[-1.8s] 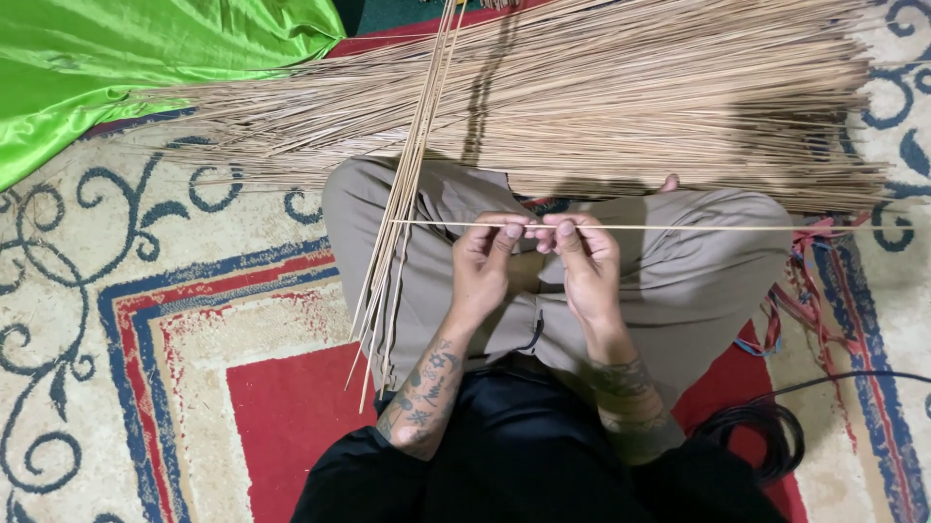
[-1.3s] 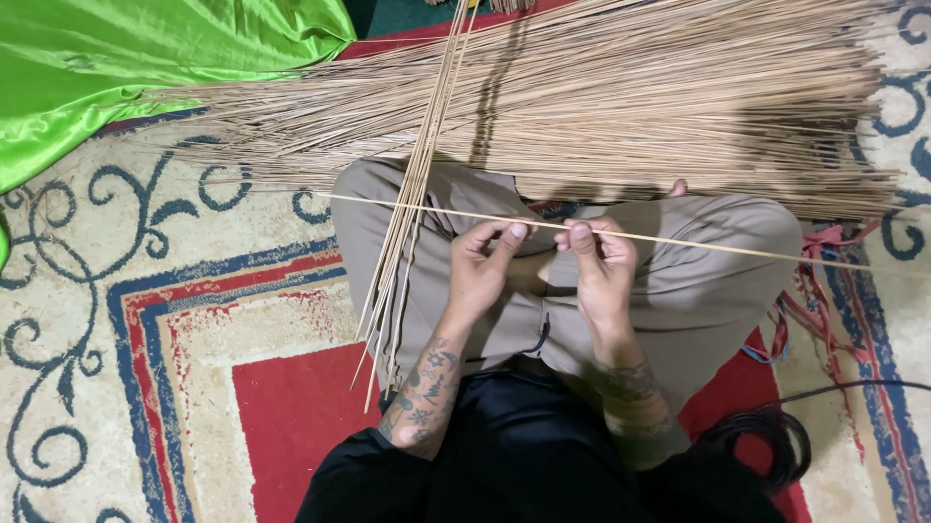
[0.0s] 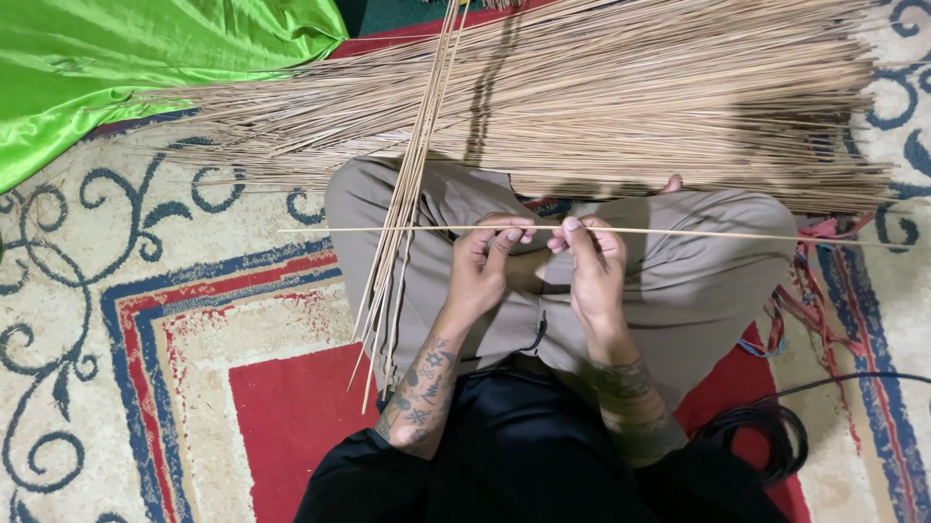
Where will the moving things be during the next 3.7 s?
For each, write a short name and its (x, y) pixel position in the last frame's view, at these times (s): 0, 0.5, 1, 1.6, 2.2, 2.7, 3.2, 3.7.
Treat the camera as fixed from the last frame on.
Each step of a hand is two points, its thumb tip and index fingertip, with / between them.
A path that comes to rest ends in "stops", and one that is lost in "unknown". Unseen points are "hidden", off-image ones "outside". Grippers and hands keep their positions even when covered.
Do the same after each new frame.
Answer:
thin palm-rib stick: (596, 228) (574, 219) (528, 206) (356, 212) (320, 217) (302, 222) (258, 206) (266, 168)
left hand: (516, 226)/(532, 225) (474, 210)/(487, 209) (351, 194)/(365, 191) (529, 216)/(551, 215) (463, 209)/(484, 204) (426, 212)/(444, 208) (403, 209)/(414, 202) (392, 175)/(410, 171)
right hand: (572, 221)/(561, 231) (622, 208)/(601, 210) (802, 212)/(791, 214) (575, 213)/(562, 216) (657, 195)/(646, 188) (655, 208)/(663, 191) (617, 220)/(641, 208) (634, 211)/(643, 189)

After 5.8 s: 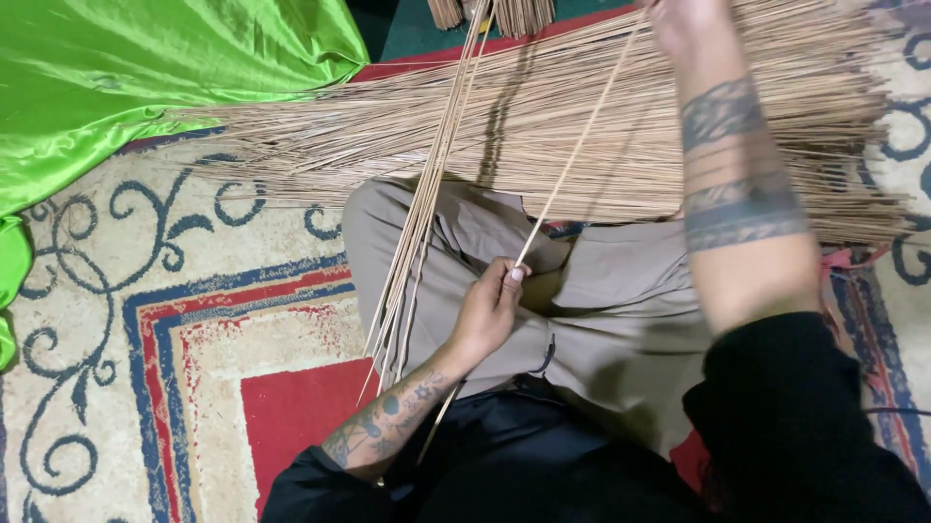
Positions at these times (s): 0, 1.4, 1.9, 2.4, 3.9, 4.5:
thin palm-rib stick: (560, 182) (515, 166) (524, 141) (473, 139) hidden hidden
small bundle of thin sticks: (426, 196) (426, 196) (426, 196) (428, 177) (431, 190) (431, 190)
left hand: (516, 271)/(528, 275) (467, 291)/(481, 281) (463, 279)/(470, 267) (445, 217)/(435, 195) (558, 190)/(555, 167) (535, 173)/(542, 164)

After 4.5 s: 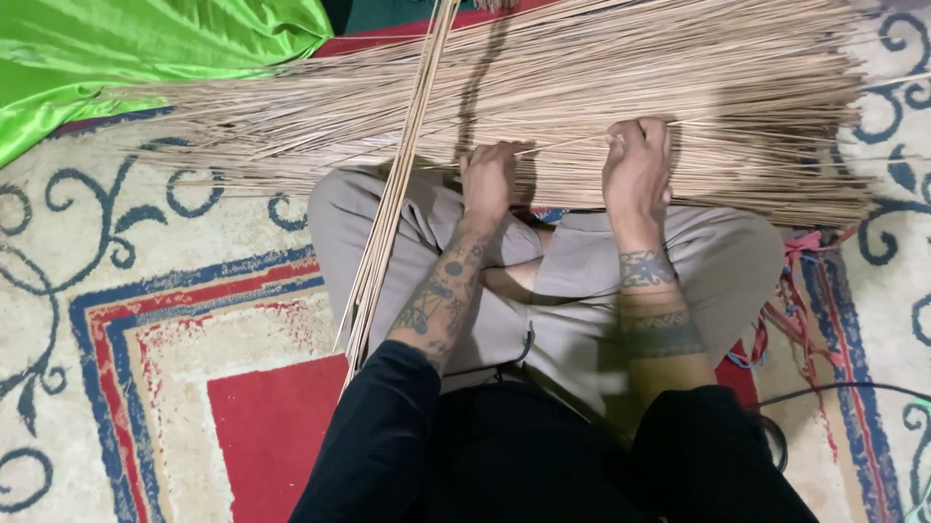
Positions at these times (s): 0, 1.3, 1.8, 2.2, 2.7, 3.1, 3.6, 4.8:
thin palm-rib stick: (684, 123) (685, 206) (700, 192) (710, 209) (712, 210) (702, 209) (687, 206) (631, 182)
left hand: (516, 159)/(522, 149) (550, 195)/(553, 193) (527, 199)/(524, 198) (519, 190)/(526, 194) (512, 182)/(526, 186) (513, 182)/(521, 184) (508, 186)/(517, 180) (497, 184)/(509, 181)
right hand: (614, 141)/(614, 137) (575, 190)/(570, 183) (611, 178)/(604, 181) (567, 190)/(561, 191) (574, 189)/(567, 192) (580, 187)/(568, 198) (613, 182)/(587, 201) (624, 190)/(615, 167)

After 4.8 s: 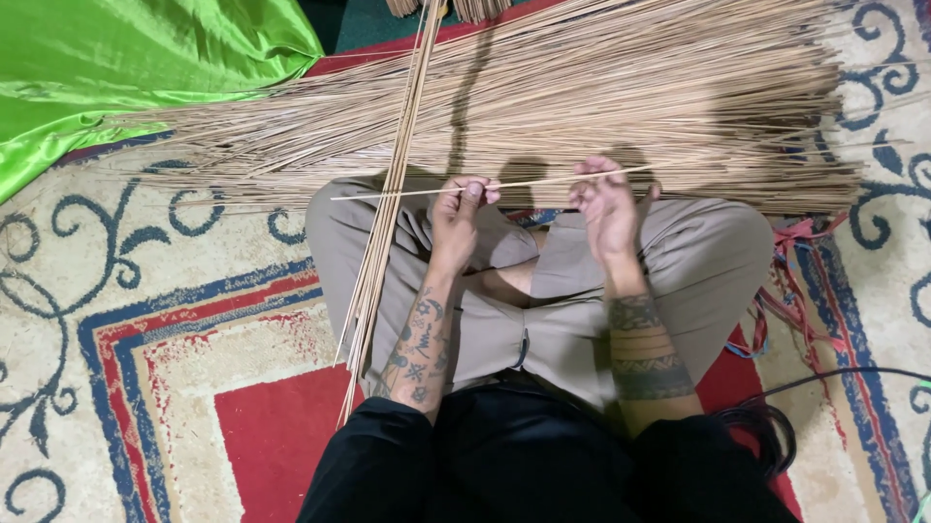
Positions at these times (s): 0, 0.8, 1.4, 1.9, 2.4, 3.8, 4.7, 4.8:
thin palm-rib stick: (604, 173) (567, 192) (333, 178) (412, 204) (366, 208) (669, 30) (535, 10) (511, 27)
left hand: (475, 184)/(486, 180) (509, 196)/(518, 192) (413, 173)/(428, 172) (473, 197)/(486, 199) (454, 192)/(462, 205) (569, 131)/(556, 128) (477, 231)/(453, 215) (470, 224)/(441, 203)
right hand: (598, 181)/(587, 160) (565, 182)/(557, 185) (663, 171)/(627, 180) (533, 216)/(526, 203) (581, 183)/(567, 192) (611, 142)/(590, 138) (531, 20)/(522, 12) (508, 33)/(497, 28)

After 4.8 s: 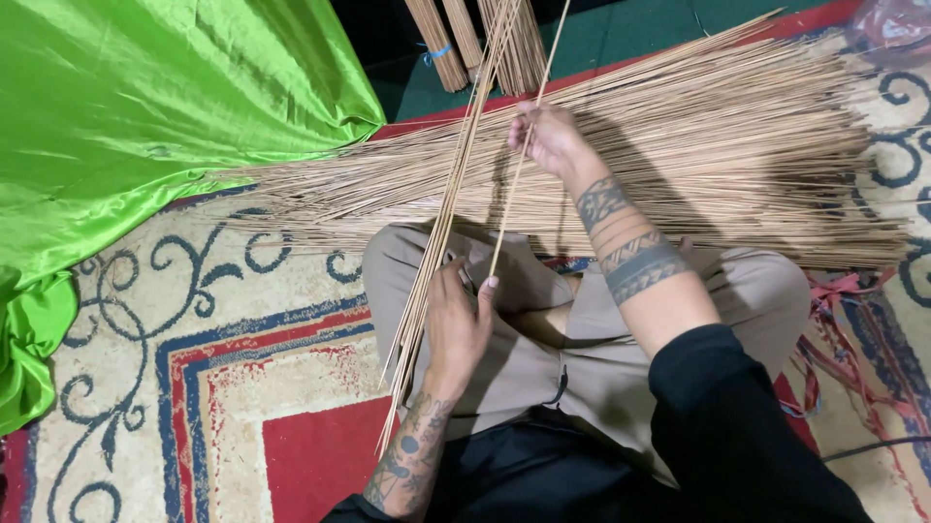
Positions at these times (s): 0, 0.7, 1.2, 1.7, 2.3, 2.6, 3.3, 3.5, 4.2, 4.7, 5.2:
thin palm-rib stick: (538, 99) (449, 159) (448, 191) stops
thin palm-rib stick: hidden hidden hidden (672, 214) (678, 226) (674, 248) (664, 246) (664, 245) (666, 253) (657, 221) (632, 240)
small bundle of thin sticks: (441, 230) (429, 231) (419, 243) stops
left hand: (491, 279)/(465, 258) (443, 300)/(437, 293) (527, 257)/(519, 244) (512, 236)/(518, 231) (521, 241)/(526, 234) (533, 244)/(539, 242) (500, 224)/(480, 215) (496, 223)/(474, 215) (486, 224)/(459, 222) (483, 224)/(480, 219) (537, 251)/(537, 237)
right hand: (535, 106)/(525, 100) (483, 234)/(484, 241) (551, 230)/(543, 230) (599, 219)/(604, 205) (608, 224)/(597, 223) (565, 230)/(556, 229) (615, 221)/(598, 227) (641, 220)/(621, 228) (631, 232)/(605, 242) (639, 213)/(618, 225) (573, 245)/(562, 239)

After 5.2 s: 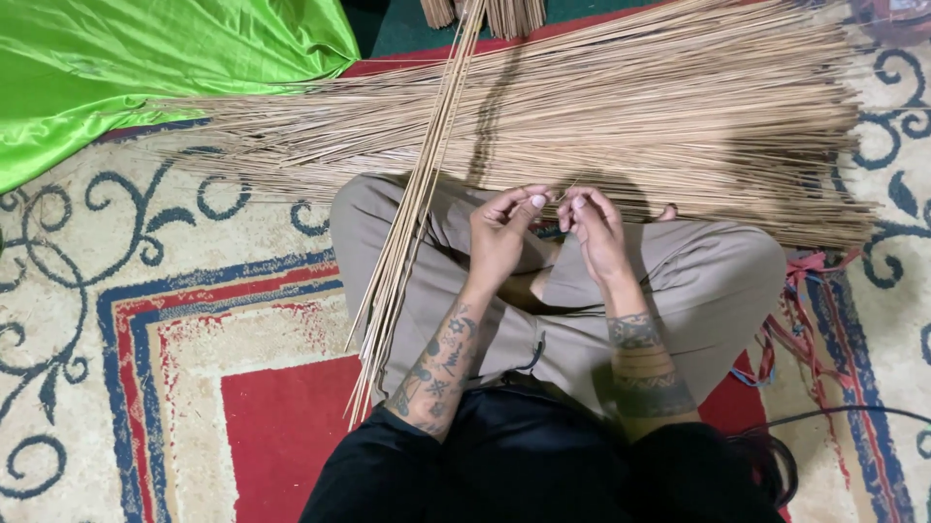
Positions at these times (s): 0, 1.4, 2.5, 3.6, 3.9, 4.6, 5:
thin palm-rib stick: (640, 192) (535, 191) (627, 174) (703, 212) (688, 210) (675, 210) (660, 210)
left hand: (543, 199)/(544, 185) (183, 179)/(174, 160) (398, 200)/(401, 194) (515, 195)/(518, 184) (543, 207)/(546, 201) (532, 204)/(543, 215) (546, 212)/(550, 217)
right hand: (577, 197)/(565, 191) (847, 181)/(842, 179) (839, 133)/(835, 130) (567, 205)/(563, 199) (560, 206)/(556, 211) (587, 195)/(571, 219) (589, 198)/(570, 227)

